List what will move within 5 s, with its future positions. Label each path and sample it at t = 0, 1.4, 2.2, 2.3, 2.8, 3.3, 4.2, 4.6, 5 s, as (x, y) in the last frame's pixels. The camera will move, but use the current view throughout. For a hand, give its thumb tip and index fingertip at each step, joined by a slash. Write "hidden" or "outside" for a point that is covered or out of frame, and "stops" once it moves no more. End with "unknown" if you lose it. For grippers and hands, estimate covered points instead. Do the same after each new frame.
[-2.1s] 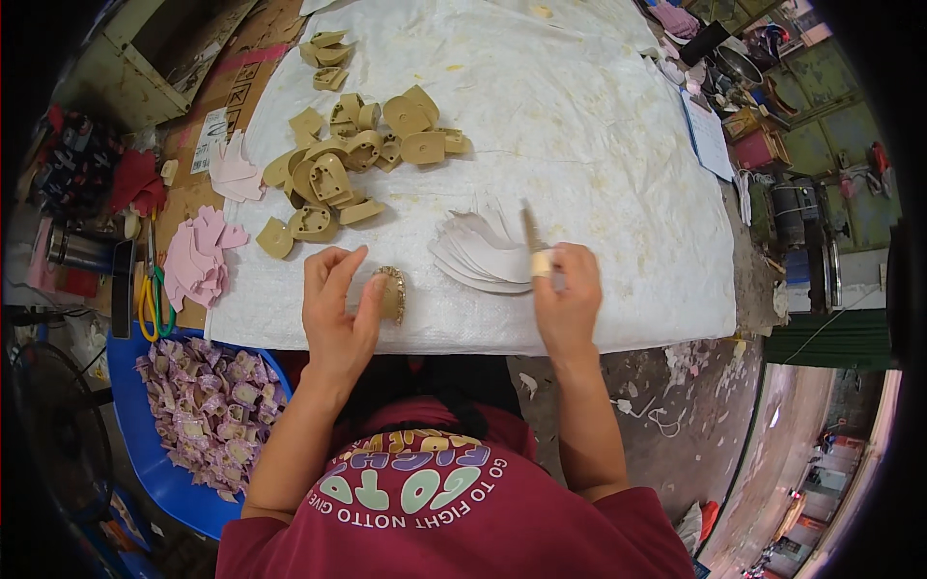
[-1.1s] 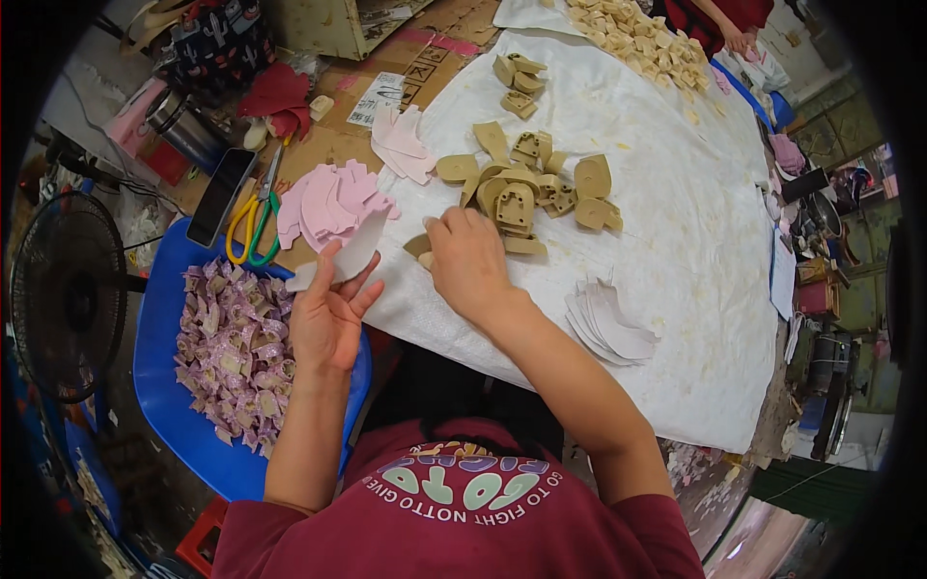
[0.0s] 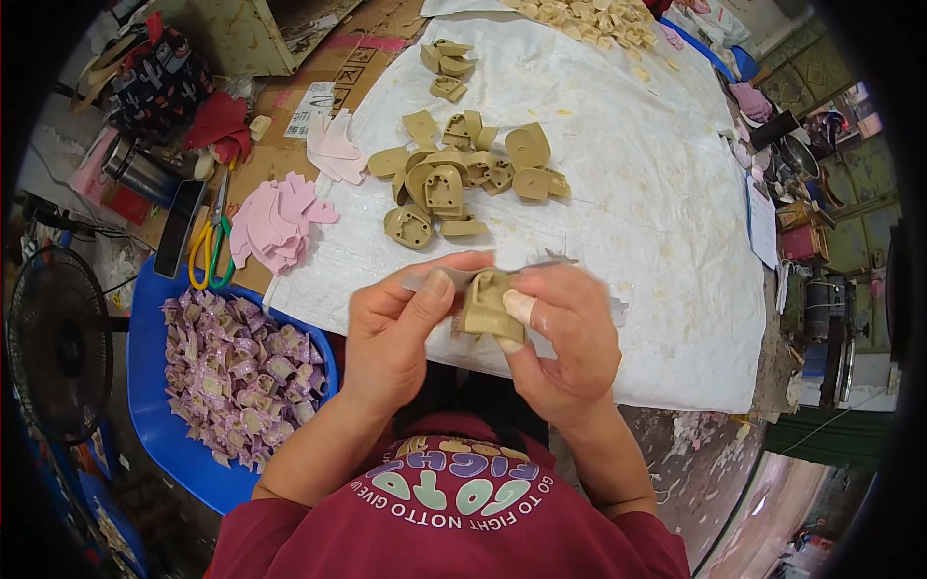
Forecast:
tan plastic heel block: (490, 305) (488, 306) (482, 327) (478, 325) (489, 280) (483, 294) (479, 273) (459, 294) (461, 292)
curved gold strip with grey backing: (461, 276) (478, 289) (517, 312) (515, 313) (496, 292) (485, 290) (472, 276) (462, 273) (465, 271)
left hand: (446, 276)/(475, 255) (471, 304)/(470, 297) (458, 351)/(465, 344) (448, 350)/(462, 344) (467, 306)/(480, 292) (477, 301)/(473, 289) (447, 256)/(484, 246) (436, 261)/(451, 219) (445, 253)/(457, 214)
right hand: (512, 327)/(522, 303) (483, 324)/(495, 317) (542, 323)/(526, 294) (553, 325)/(534, 303) (502, 314)/(505, 279) (514, 320)/(509, 293) (506, 301)/(513, 288) (485, 301)/(477, 244) (463, 285)/(462, 238)

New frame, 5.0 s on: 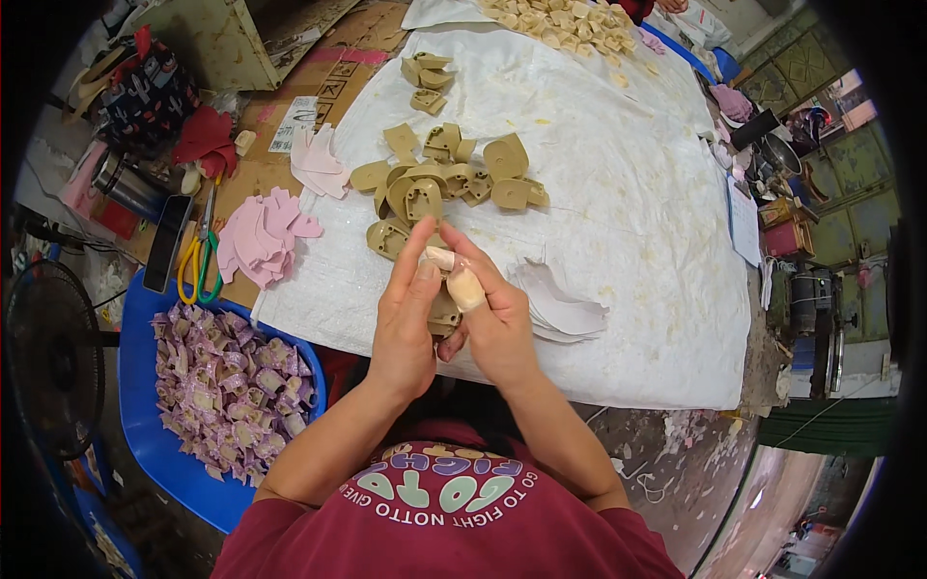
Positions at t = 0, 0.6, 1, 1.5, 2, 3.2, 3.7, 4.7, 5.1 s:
tan plastic heel block: (443, 304) (448, 297) (457, 307) (461, 322) (464, 319) (444, 303) (400, 302) stops
curved gold strip with grey backing: (446, 284) (451, 281) (457, 304) (453, 331) (462, 336) (444, 285) (404, 288) stops
curved gold strip with grey backing: hidden hidden hidden hidden hidden hidden hidden (541, 287) (647, 308)
left hand: (426, 267)/(437, 227) (435, 292)/(431, 230) (472, 357)/(435, 226) (437, 333)/(464, 275) (464, 335)/(451, 297) (460, 323)/(426, 296) (410, 320)/(386, 280) (521, 350)/(533, 332) (540, 330)/(540, 295)
right hand: (445, 297)/(443, 251) (446, 330)/(454, 262) (480, 315)/(466, 254) (494, 309)/(480, 296) (489, 296)/(474, 277) (449, 309)/(449, 267) (544, 308)/(558, 280) (562, 311)/(563, 301) (652, 319)/(652, 311)

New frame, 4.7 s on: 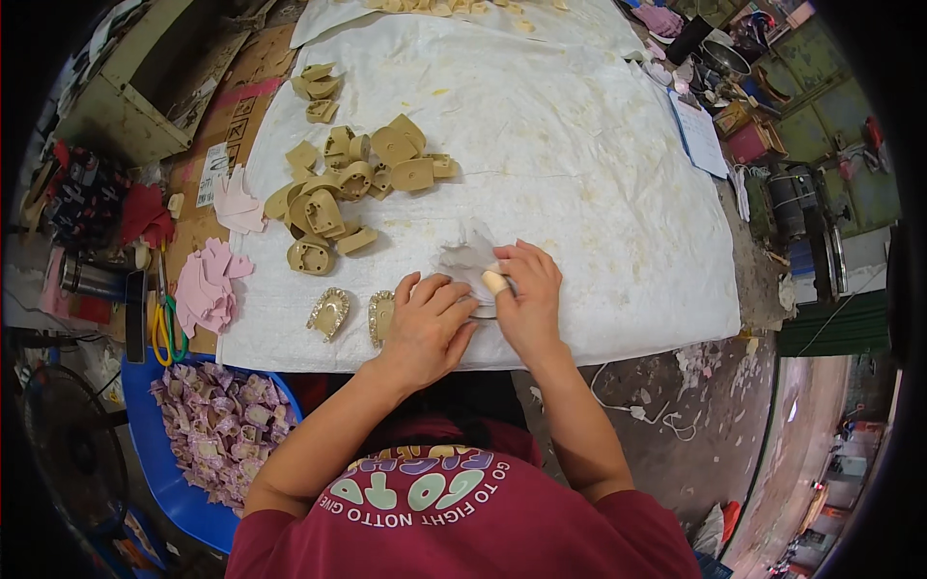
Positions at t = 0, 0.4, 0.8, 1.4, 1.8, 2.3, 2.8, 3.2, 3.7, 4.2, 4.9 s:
tan plastic heel block: (310, 258) (310, 258) (310, 258) (314, 249) (303, 253) (324, 284) (362, 316) (358, 308) (352, 287) (366, 297) (362, 287)
curved gold strip with grey backing: (472, 258) (587, 250) (249, 273) (293, 235) (278, 227) (318, 236) (346, 266) (333, 272) (325, 277) (352, 295) (354, 273)
left hand: (468, 327)/(473, 306) (472, 304)/(461, 268) (208, 292)/(224, 268) (268, 247)/(283, 228) (252, 236)/(262, 217) (297, 225)/(322, 209) (301, 260)/(341, 235) (293, 263)/(343, 237) (316, 284)/(334, 254) (342, 294)/(361, 277) (349, 284)/(352, 283)
right hand: (502, 277)/(500, 266) (596, 261)/(594, 253) (371, 274)/(365, 262) (337, 265)/(322, 231) (326, 247)/(312, 228) (348, 283)/(332, 254) (407, 315)/(393, 295) (392, 311)/(389, 288) (406, 308)/(391, 287) (415, 308)/(402, 292) (377, 307)/(393, 290)

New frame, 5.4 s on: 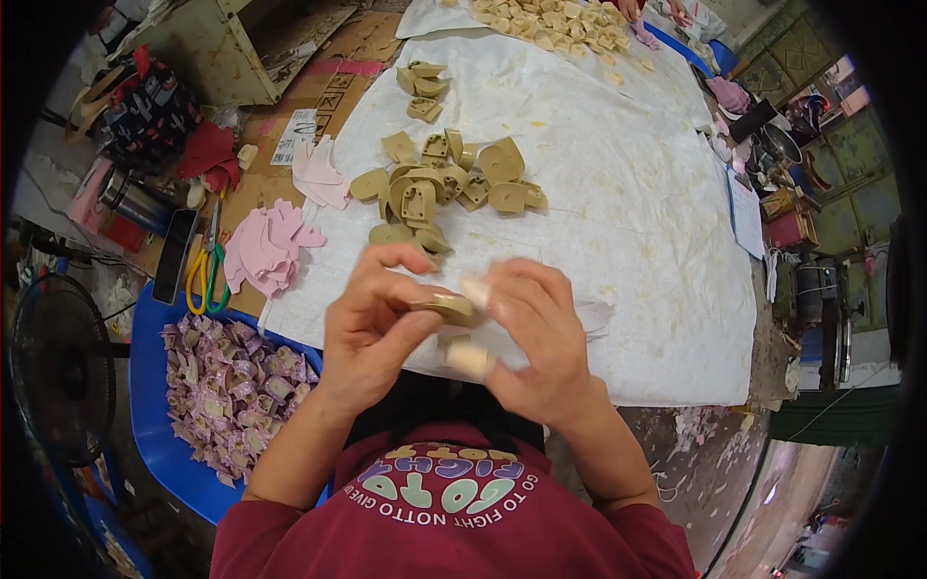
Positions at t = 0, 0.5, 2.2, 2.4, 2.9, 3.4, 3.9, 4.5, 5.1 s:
tan plastic heel block: (450, 308) (470, 322) (487, 273) (454, 285) (455, 305) (448, 301) (467, 323) (464, 317) (468, 291)
curved gold strip with grey backing: (439, 301) (502, 318) (491, 280) (441, 265) (444, 271) (448, 277) (467, 340) (463, 334) (466, 269)
left hand: (436, 323)/(431, 301) (449, 347)/(458, 338) (470, 294)/(470, 259) (430, 284)/(454, 243) (433, 270)/(432, 222) (424, 270)/(439, 230) (451, 342)/(478, 259) (450, 343)/(453, 296) (476, 309)/(447, 280)
right hand: (475, 339)/(492, 281) (528, 322)/(508, 299) (502, 304)/(507, 293) (493, 315)/(500, 268) (461, 281)/(453, 236) (450, 325)/(455, 252) (496, 289)/(472, 277) (496, 300)/(480, 288) (501, 266)/(477, 251)

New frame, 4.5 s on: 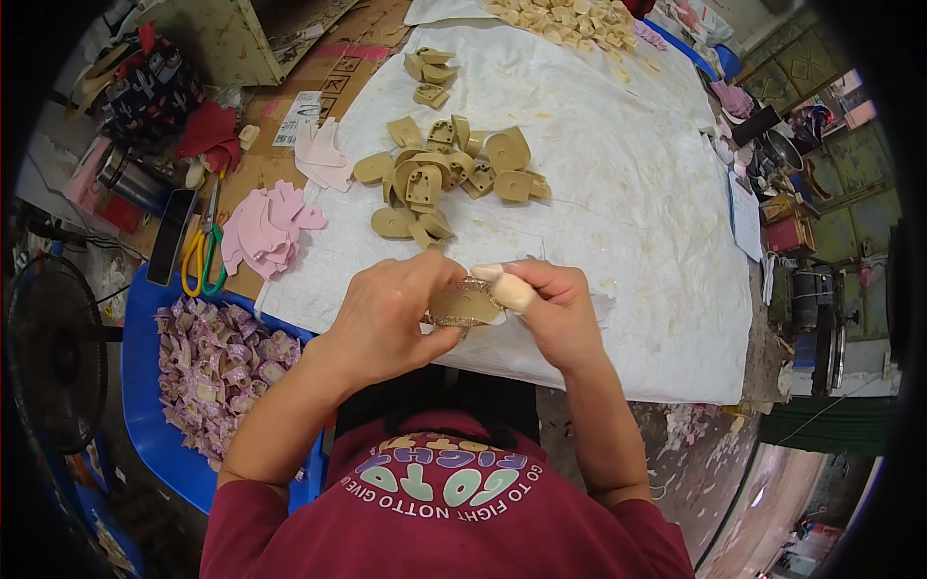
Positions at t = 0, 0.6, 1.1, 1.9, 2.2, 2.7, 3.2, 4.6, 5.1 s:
tan plastic heel block: (465, 303) (470, 276) (453, 277) (359, 273) stops
curved gold strip with grey backing: (463, 320) (468, 255) (455, 253) (363, 262) stops
curved gold strip with grey backing: hidden hidden hidden (545, 287) (558, 284) (498, 285) (461, 176) (441, 225) (466, 253)
left hand: (451, 328)/(456, 280) (478, 294)/(450, 264) (463, 297)/(434, 263) (366, 280)/(358, 243) (532, 340)/(553, 317) (487, 267)/(494, 245) (432, 186)/(438, 172) (413, 207)/(435, 195) (446, 243)/(483, 224)
right hand: (499, 285)/(483, 274) (505, 251)/(481, 236) (476, 278)/(473, 230) (567, 319)/(569, 306) (583, 311)/(585, 303) (519, 299)/(519, 276) (446, 214)/(457, 195) (493, 314)/(506, 269) (513, 309)/(522, 285)

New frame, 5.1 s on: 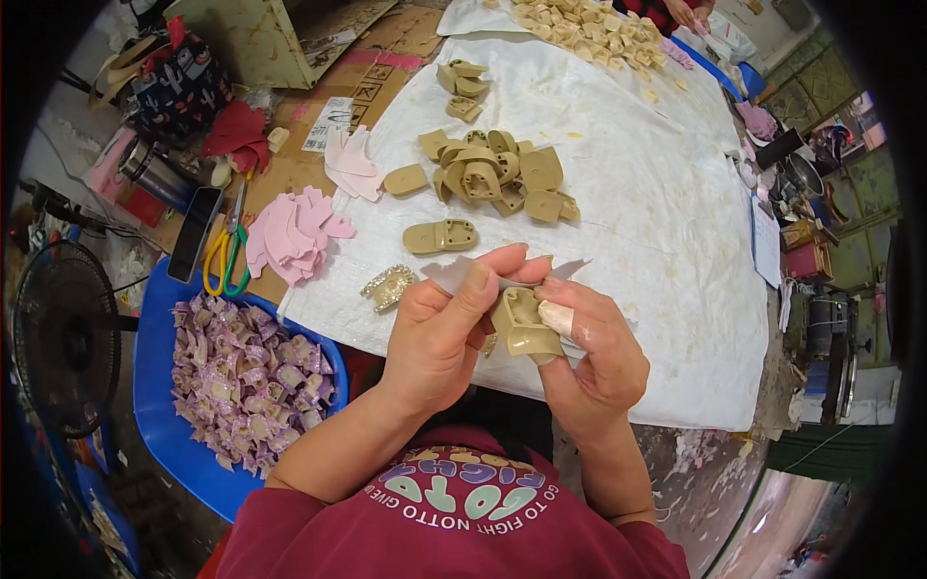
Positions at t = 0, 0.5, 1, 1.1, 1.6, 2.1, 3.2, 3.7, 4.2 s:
tan plastic heel block: (527, 324) (529, 300) (530, 311) (525, 316) (523, 313) (518, 319) (524, 288) (517, 323) (503, 302)
curved gold strip with grey backing: (500, 276) (505, 280) (512, 301) (518, 296) (515, 297) (509, 308) (528, 301) (513, 356) (502, 295)
left hand: (482, 267)/(518, 249) (497, 287)/(511, 265) (507, 301)/(519, 291) (514, 308)/(518, 304) (506, 305)/(515, 299) (507, 335)/(510, 316) (506, 305)/(512, 299) (516, 315)/(505, 297) (491, 304)/(500, 285)
right hand: (542, 334)/(555, 313) (556, 326)/(563, 306) (555, 330)/(560, 318) (548, 332)/(552, 320) (509, 330)/(526, 323) (516, 339)/(537, 309) (543, 327)/(544, 281) (548, 325)/(545, 302) (527, 313)/(529, 302)

